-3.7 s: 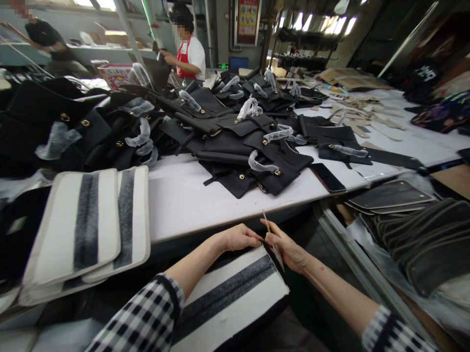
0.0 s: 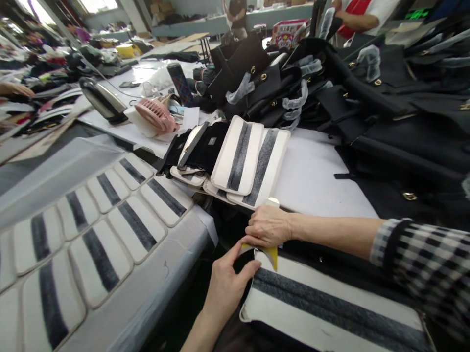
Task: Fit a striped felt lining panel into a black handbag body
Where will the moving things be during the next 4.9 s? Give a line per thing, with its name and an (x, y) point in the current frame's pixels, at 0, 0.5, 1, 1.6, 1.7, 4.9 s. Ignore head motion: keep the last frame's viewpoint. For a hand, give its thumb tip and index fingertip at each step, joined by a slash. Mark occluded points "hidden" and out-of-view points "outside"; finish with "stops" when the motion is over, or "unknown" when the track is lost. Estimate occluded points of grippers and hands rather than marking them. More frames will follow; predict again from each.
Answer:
black handbag body with striped felt panel: (334, 313) (338, 321) (338, 313) (331, 305) (332, 306) (329, 299)
yellow scraper with white handle: (269, 239) (274, 240) (284, 256) (293, 261) (300, 263) (235, 349)
left hand: (253, 258)/(248, 241) (258, 261)/(258, 254) (258, 259)/(265, 254) (261, 249)/(268, 242) (262, 249)/(268, 244) (257, 252)/(266, 236)
right hand: (243, 241)/(257, 238) (248, 244)/(261, 240) (256, 251)/(271, 250) (267, 251)/(282, 253) (271, 249)/(286, 253) (244, 318)/(231, 312)

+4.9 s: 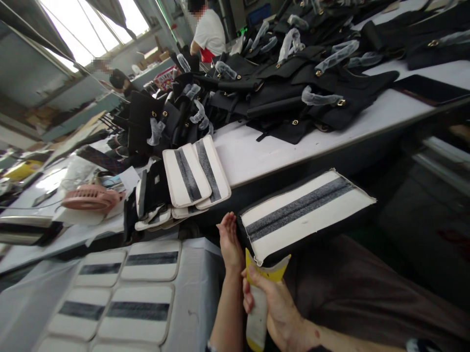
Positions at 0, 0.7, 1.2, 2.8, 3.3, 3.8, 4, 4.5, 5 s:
black handbag body with striped felt panel: (301, 210) (307, 212) (310, 210) hidden hidden (303, 212) (303, 212) (306, 211) (311, 212)
yellow scraper with white handle: (261, 291) (267, 303) (276, 309) hidden hidden (430, 261) (422, 252) (419, 235) (322, 188)
left hand: (233, 219)/(237, 207) (246, 217)/(251, 207) (247, 218)/(251, 207) unknown
right hand: (250, 264)/(247, 276) (251, 266)/(250, 282) (253, 264)/(254, 284) unknown

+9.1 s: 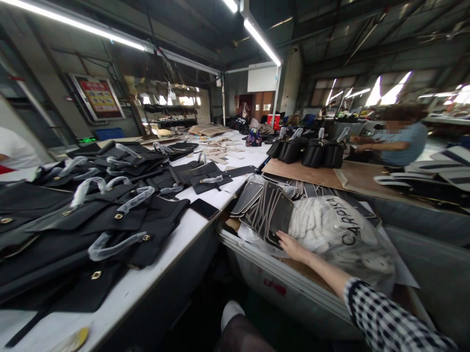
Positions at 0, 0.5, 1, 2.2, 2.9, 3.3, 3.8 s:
black base panel with four studs: (279, 219) (246, 279) outside outside outside outside outside

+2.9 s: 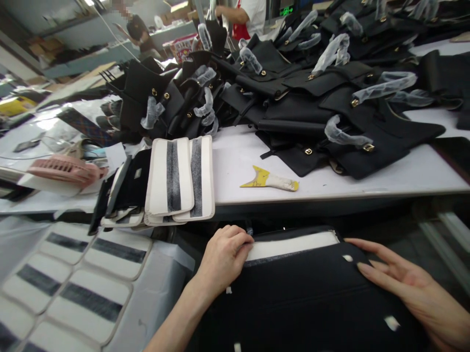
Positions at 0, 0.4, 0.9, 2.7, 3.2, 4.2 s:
black handbag body with striped felt panel: (290, 244) (294, 245) (297, 245) (269, 254) (263, 256) (258, 262)
black base panel with four studs: (305, 305) (302, 304) (301, 304) (298, 301) (289, 300) (289, 300)
left hand: (251, 245)/(254, 246) (250, 243)/(255, 243) (252, 244)/(256, 246) (229, 251)/(230, 241) (225, 252)/(228, 242) (225, 253)/(225, 244)
right hand: (358, 263)/(348, 242) (362, 266)/(349, 243) (364, 268)/(348, 242) (325, 263)/(320, 251) (244, 246)/(240, 253) (229, 251)/(234, 257)

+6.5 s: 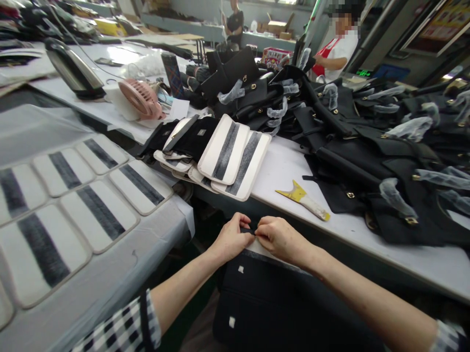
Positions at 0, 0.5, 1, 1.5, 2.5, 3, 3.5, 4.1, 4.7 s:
black handbag body with striped felt panel: (286, 260) (287, 261) (287, 260) (286, 261) (293, 259) (290, 257) (297, 257) (311, 259) (314, 259)
left hand: (251, 238)/(249, 223) (252, 235)/(250, 223) (251, 237)/(249, 223) (253, 234)/(250, 224) (250, 237)/(256, 231) (252, 234)/(263, 234) (273, 241)/(277, 241) (273, 249)/(282, 246) (273, 254)/(284, 246)
right hand: (259, 235)/(261, 245) (255, 239)/(253, 238) (257, 237)/(259, 244) (256, 239)/(255, 238) (275, 238)/(273, 242) (282, 245)/(277, 243) (284, 244)/(282, 248) (293, 259)/(280, 250) (287, 259)/(280, 247)

